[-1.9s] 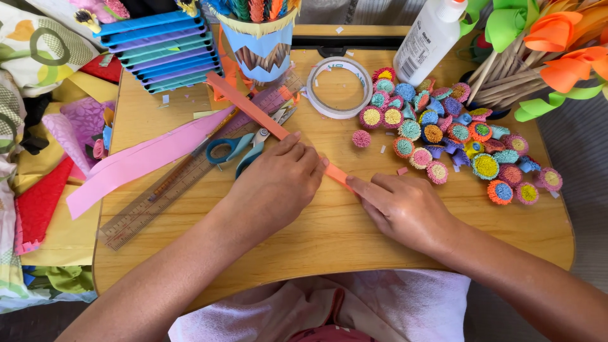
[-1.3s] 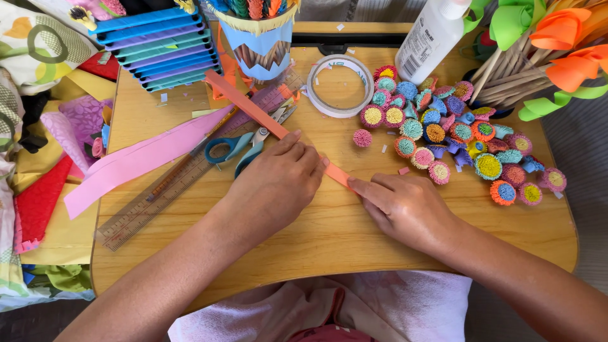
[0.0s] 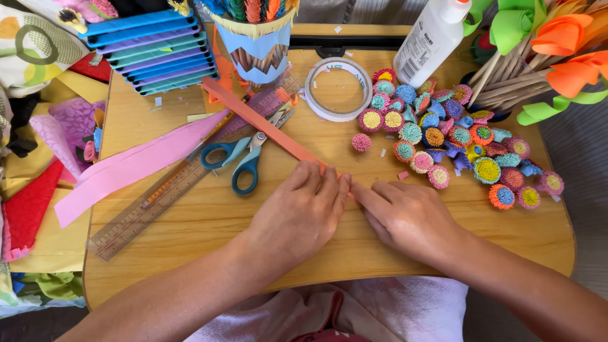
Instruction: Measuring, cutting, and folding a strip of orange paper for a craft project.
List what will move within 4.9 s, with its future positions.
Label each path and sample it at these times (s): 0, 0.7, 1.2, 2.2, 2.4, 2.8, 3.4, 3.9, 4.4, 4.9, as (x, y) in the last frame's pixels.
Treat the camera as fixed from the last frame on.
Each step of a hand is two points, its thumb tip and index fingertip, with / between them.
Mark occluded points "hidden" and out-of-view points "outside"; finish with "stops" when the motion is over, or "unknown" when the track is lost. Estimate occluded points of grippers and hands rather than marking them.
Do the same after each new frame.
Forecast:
left hand: (331, 203)/(348, 180) (337, 203)/(350, 185) (331, 199)/(347, 184) (329, 192)/(341, 177) (320, 181)/(333, 164) (337, 191)/(349, 177) (335, 194)/(348, 178) (334, 193)/(350, 177) (333, 196)/(350, 177) (339, 193)/(352, 172)
right hand: (367, 203)/(357, 196) (393, 215)/(377, 202) (389, 218)/(376, 204) (378, 238)/(368, 203) (371, 232)/(360, 188) (369, 232)/(361, 192) (384, 203)/(377, 196) (390, 205)/(382, 200) (390, 205)/(379, 200) (430, 215)/(373, 198)

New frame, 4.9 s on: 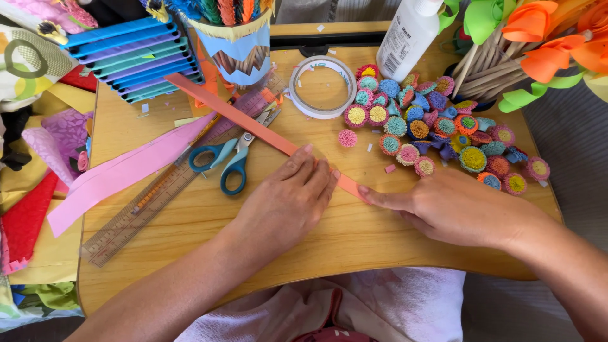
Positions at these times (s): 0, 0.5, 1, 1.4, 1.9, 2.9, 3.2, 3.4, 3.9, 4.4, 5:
orange paper strip: (271, 137) (270, 138) (277, 139) (301, 184) outside (514, 176) (518, 172) (512, 176) (524, 181) (518, 189) (510, 182)
teal-handled scissors: (239, 145) (239, 145) (239, 145) (239, 145) (239, 145) (239, 145) (239, 145) (239, 145) (244, 159) (324, 138) (331, 105)
left hand: (323, 191)/(336, 169) (315, 194)/(335, 174) (246, 127)/(259, 103) (268, 115)/(272, 121) (397, 133)/(402, 136) (356, 136)/(355, 125) (339, 137)/(340, 128) (257, 158)/(252, 148) (226, 179)/(221, 166) (311, 175)/(319, 141) (369, 139)/(351, 99)
right hand: (416, 208)/(360, 194) (393, 246)/(359, 195) (372, 204)/(375, 201) outside/(292, 301) (429, 257)/(417, 96) (362, 141)/(362, 122) (350, 141)/(361, 130) (360, 131)/(370, 119) (379, 124)/(377, 105) (388, 124)/(392, 105) (373, 132)/(380, 124)

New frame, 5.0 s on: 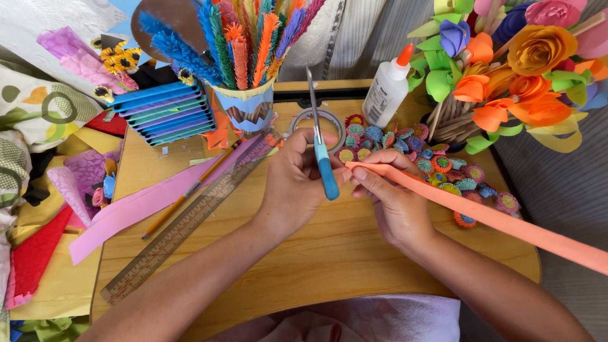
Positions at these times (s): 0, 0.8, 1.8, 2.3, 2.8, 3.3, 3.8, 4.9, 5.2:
orange paper strip: (470, 209) (482, 195) (441, 177) (440, 178) (440, 180) (437, 183) stops
teal-handled scissors: (320, 147) (344, 188) (338, 184) (337, 185) (337, 185) (338, 185) stops
left hand: (353, 174)/(337, 142) (354, 222)/(339, 195) (345, 220)/(328, 205) (345, 221)/(327, 206) (341, 218)/(327, 207) (340, 219)/(329, 207) (341, 220)/(328, 209) (338, 222)/(331, 206) (334, 224)/(327, 214)
right hand: (357, 169)/(363, 162) (367, 165)/(376, 158) (364, 163)/(374, 156) (364, 165)/(373, 156) stops

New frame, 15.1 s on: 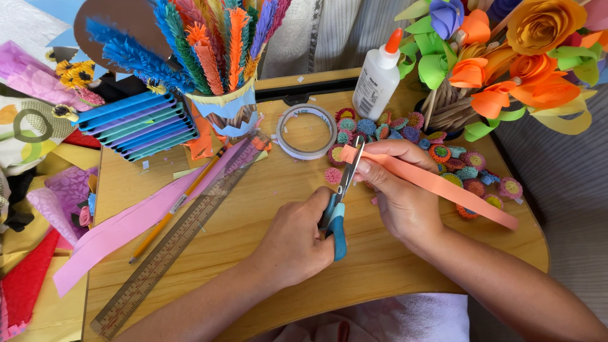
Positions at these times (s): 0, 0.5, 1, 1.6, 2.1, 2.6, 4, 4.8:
orange paper strip: (434, 183) (435, 183) (436, 183) (440, 185) (443, 189) (440, 188) (446, 193) (436, 187)

